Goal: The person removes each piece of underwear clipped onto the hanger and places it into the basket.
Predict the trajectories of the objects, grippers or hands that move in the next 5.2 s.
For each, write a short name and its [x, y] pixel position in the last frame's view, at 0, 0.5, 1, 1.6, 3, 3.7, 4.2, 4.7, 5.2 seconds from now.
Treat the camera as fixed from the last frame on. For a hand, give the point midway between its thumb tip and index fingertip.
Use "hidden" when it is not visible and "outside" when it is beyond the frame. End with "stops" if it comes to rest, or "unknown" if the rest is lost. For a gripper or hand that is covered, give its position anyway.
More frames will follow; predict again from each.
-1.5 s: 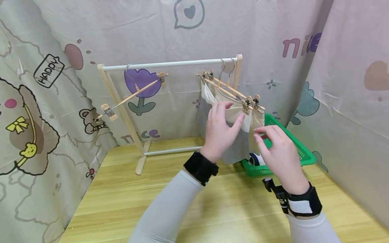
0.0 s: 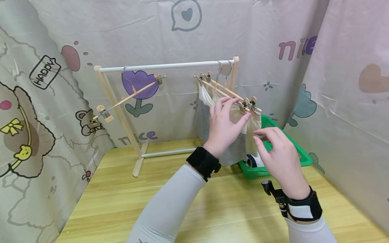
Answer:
wooden clip hanger: [219, 92] [217, 93] [214, 92] [211, 93] [201, 86] [194, 91] [191, 98] [187, 107] [183, 112]
gray and white underwear: [230, 148] [209, 126] [210, 129] [213, 130] [206, 120] [202, 122] [199, 126] [194, 133] [191, 137]
left hand: [249, 106] [241, 107] [223, 102] [213, 104] [196, 104] [188, 112] [184, 120] [178, 130] [173, 138]
right hand: [260, 136] [259, 137] [257, 137] [256, 137] [253, 138] [252, 139] stops

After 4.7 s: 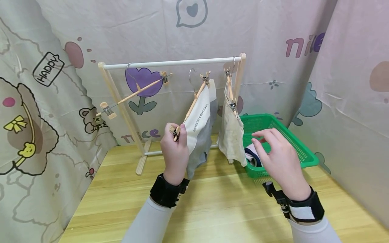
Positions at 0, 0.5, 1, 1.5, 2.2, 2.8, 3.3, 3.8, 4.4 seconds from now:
wooden clip hanger: [193, 105] [188, 110] [184, 114] [178, 113] [172, 112] [178, 114] [184, 120] [199, 130] [208, 140]
gray and white underwear: [199, 132] [196, 136] [191, 140] [186, 140] [181, 142] [187, 147] [190, 153] [199, 165] [206, 173]
left hand: [183, 129] [178, 138] [173, 143] [164, 141] [146, 140] [145, 141] [146, 143] [159, 147] [168, 150]
right hand: [257, 140] [257, 140] [256, 141] [256, 141] [258, 140] [259, 139] [261, 139] [265, 137] [268, 131]

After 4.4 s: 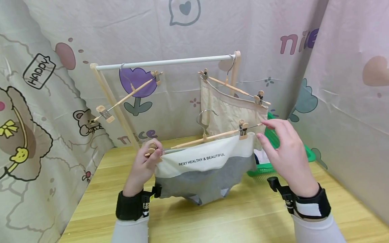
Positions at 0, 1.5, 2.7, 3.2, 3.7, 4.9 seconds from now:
wooden clip hanger: [205, 140] [212, 147] [207, 153] [201, 158] [199, 160] [201, 162]
gray and white underwear: [204, 172] [210, 178] [216, 181] [218, 185] stops
left hand: [164, 151] [169, 155] [184, 157] [203, 157] [207, 161] [208, 164]
right hand: [265, 129] [257, 138] [249, 144] [241, 148] [238, 150] [239, 151]

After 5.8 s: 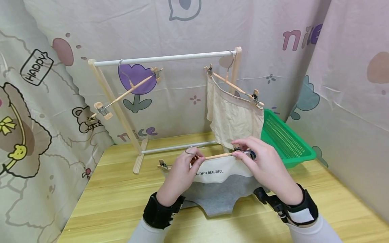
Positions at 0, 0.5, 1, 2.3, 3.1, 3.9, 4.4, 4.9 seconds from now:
wooden clip hanger: [199, 159] [199, 159] [199, 159] [199, 160] [202, 162] [206, 166] [208, 169] [209, 169]
gray and white underwear: [218, 186] [217, 185] [217, 185] [212, 197] [207, 200] stops
left hand: [207, 161] [207, 161] [207, 161] [207, 162] [210, 164] [211, 168] stops
right hand: [237, 150] [236, 150] [236, 151] [235, 146] [209, 169] [211, 170] stops

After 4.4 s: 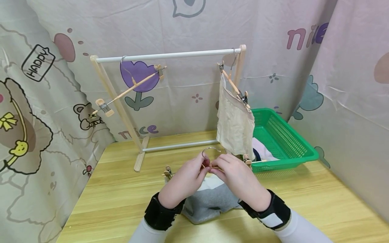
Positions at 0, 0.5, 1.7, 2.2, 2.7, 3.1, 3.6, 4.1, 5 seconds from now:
wooden clip hanger: [210, 168] [211, 169] [226, 155] [229, 153] stops
gray and white underwear: [210, 199] [209, 198] [204, 192] stops
left hand: [213, 169] [214, 170] [180, 147] [180, 147] [182, 146] [183, 148] [183, 147] [184, 146] [186, 146]
right hand: [214, 172] [215, 172] [228, 159] [231, 156] stops

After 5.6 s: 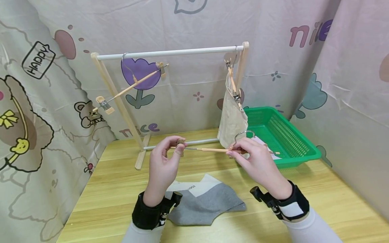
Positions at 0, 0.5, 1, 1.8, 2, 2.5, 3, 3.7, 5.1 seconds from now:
wooden clip hanger: [229, 151] [229, 150] [230, 150] [229, 150] [230, 150] [230, 151] [230, 150] [228, 144] [204, 130]
left hand: [187, 144] [187, 144] [187, 144] [187, 146] [187, 146] [187, 149] [188, 150] [184, 147] [157, 140]
right hand: [233, 155] [234, 155] [234, 155] [233, 154] [234, 154] [233, 154] [233, 153] [234, 144] [191, 202]

